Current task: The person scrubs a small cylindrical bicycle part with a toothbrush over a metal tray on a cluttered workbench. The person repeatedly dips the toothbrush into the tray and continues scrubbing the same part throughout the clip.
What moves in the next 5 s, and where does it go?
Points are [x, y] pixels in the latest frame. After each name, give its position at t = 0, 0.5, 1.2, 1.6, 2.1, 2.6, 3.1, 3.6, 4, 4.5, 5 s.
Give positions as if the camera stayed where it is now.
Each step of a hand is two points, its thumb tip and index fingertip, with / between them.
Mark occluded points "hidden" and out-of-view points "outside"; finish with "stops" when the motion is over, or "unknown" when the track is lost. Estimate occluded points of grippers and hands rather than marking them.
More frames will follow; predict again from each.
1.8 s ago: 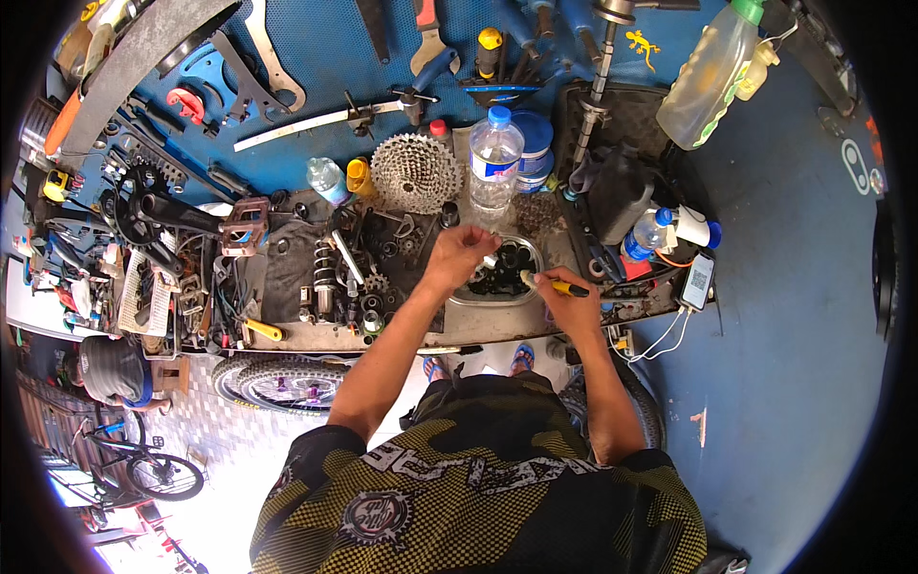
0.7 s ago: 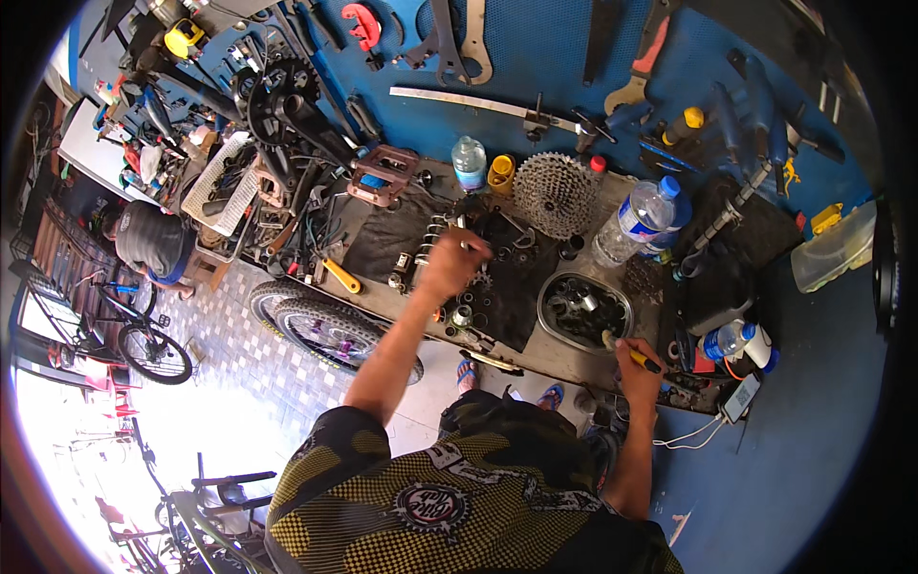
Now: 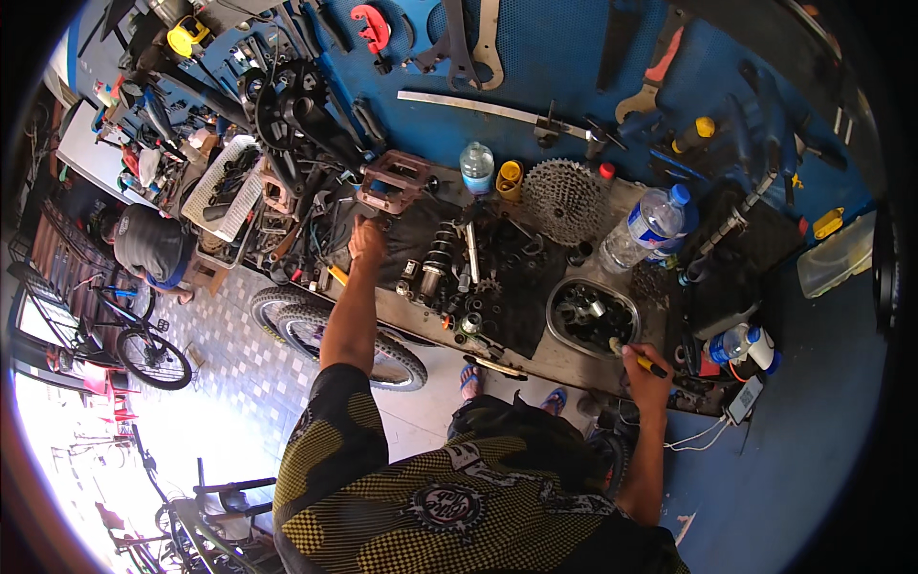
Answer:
yellow-handled cleaning brush: [640, 360] [651, 339] [631, 359] [625, 347] [623, 340] [625, 339] [629, 343] [624, 344] [622, 346] [619, 350] [616, 357]
small round metal bearing: [439, 239] [403, 227] stops
left hand: [380, 228]/[379, 219] [558, 300]/[563, 290] [601, 322]/[598, 312] [581, 312]/[582, 304] [583, 310]/[588, 299] [587, 308]/[595, 297] [588, 306]/[595, 295] [576, 317]/[583, 307] [579, 315]/[583, 309] [580, 317]/[586, 313] [579, 320]/[587, 320]
right hand: [626, 350]/[629, 348] [639, 333]/[647, 326] [620, 358]/[630, 347] [615, 342]/[621, 335] [610, 326]/[611, 318] [615, 326]/[619, 322] [618, 331]/[620, 324] [608, 333]/[607, 333] [606, 339]/[611, 334] [608, 346]/[614, 337] [607, 352]/[613, 341]

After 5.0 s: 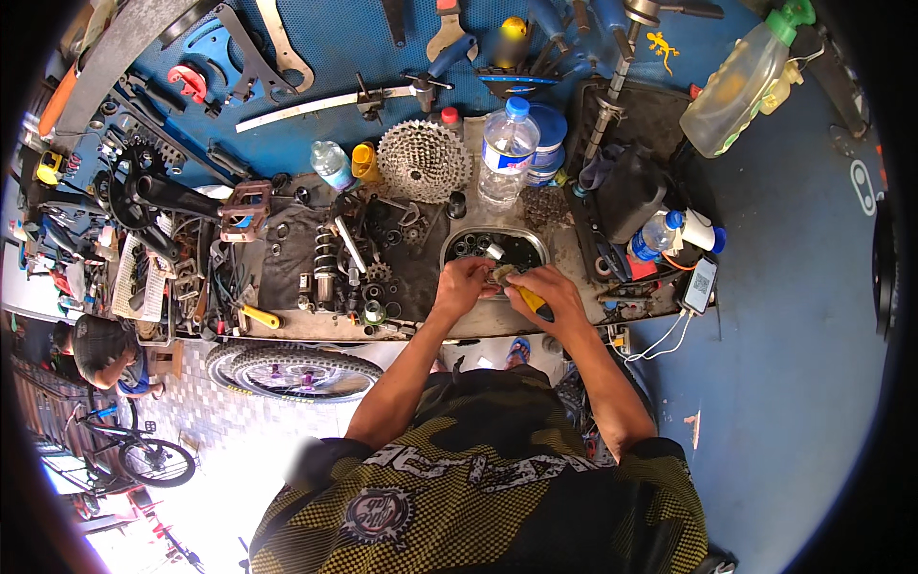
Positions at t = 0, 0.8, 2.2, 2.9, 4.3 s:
yellow-handled cleaning brush: [525, 293] [526, 279] [536, 287] [524, 283] [529, 275]
small round metal bearing: [491, 277] [484, 267] stops
left hand: [482, 269]/[492, 265] [483, 270]/[485, 255] [478, 264]/[481, 245] [477, 266]/[485, 254] [482, 273]/[484, 260]
right hand: [514, 291]/[516, 278] [507, 270]/[512, 266] [518, 288]/[529, 276] [508, 279]/[513, 270] [509, 268]/[515, 266]

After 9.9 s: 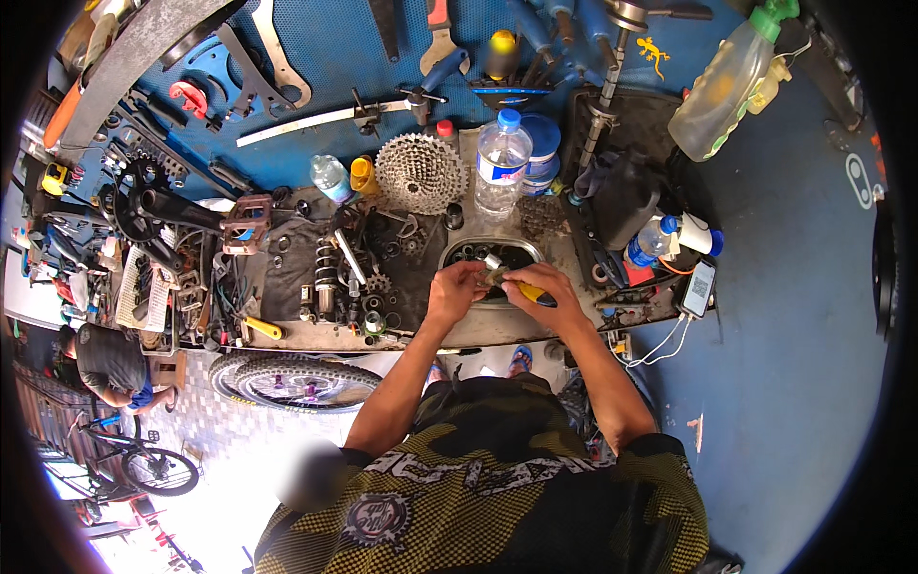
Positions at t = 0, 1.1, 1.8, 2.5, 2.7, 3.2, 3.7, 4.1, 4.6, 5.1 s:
yellow-handled cleaning brush: [526, 290] [529, 279] [535, 289] [525, 290] [535, 282] [525, 278] [533, 272] [538, 290] [527, 284] [519, 289]
right hand: [509, 290]/[511, 277] [507, 273]/[507, 266] [521, 280]/[528, 280] [508, 287]/[510, 275] [519, 285]/[522, 274] [503, 274]/[504, 266] [512, 267]/[513, 271] [526, 287]/[531, 282] [505, 278]/[506, 276] [503, 287]/[506, 277]

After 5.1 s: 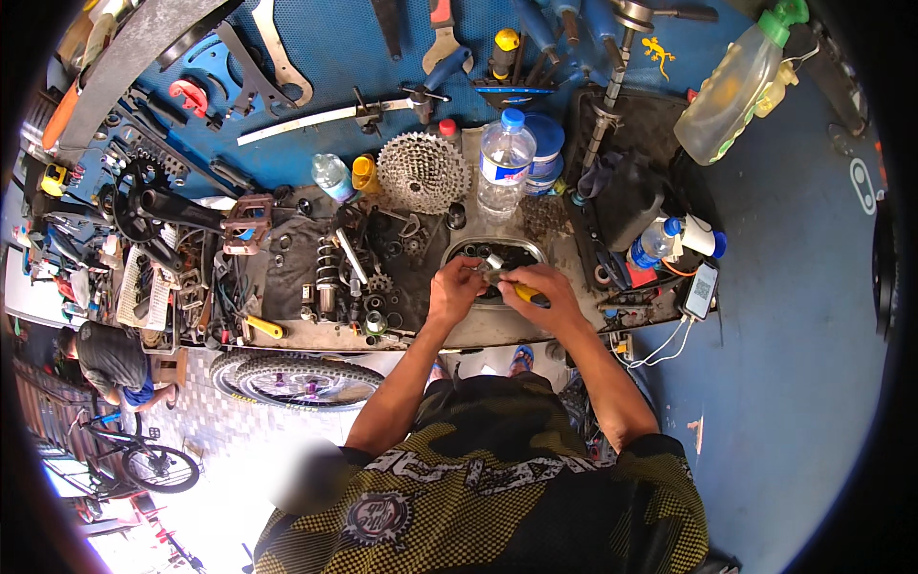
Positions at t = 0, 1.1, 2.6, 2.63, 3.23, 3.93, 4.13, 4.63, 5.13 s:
right hand: [504, 288]/[508, 278] [507, 290]/[513, 280] [521, 291]/[527, 278] [521, 294]/[527, 281] [504, 275]/[509, 267] [501, 279]/[508, 272] [497, 279]/[504, 273] [500, 278]/[509, 273] [514, 277]/[517, 272]

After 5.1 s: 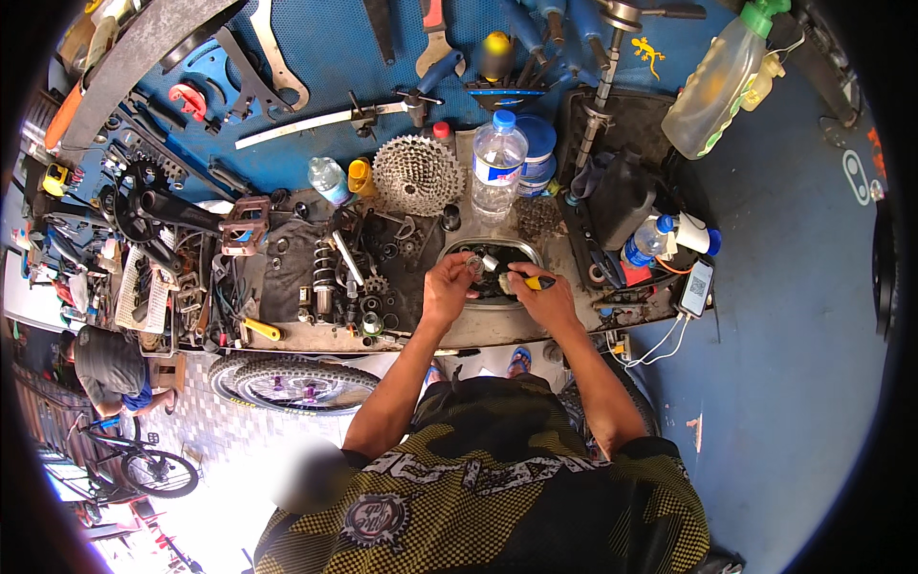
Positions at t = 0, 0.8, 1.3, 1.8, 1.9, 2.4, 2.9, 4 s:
small round metal bearing: [475, 265] [480, 271] [482, 275] [482, 285] [482, 285] [483, 288] [490, 287] [478, 271]
left hand: [471, 268]/[472, 256] [471, 277]/[475, 265] [471, 277]/[479, 270] [471, 283]/[483, 274] [471, 283]/[483, 275] [474, 285]/[485, 278] [482, 283]/[493, 274] [474, 277]/[474, 265]
right hand: [509, 278]/[513, 272] [504, 283]/[506, 276] [503, 292]/[507, 279] [507, 295]/[510, 282] [504, 301]/[507, 287] [509, 304]/[508, 289] [523, 283]/[529, 273] [503, 273]/[505, 273]

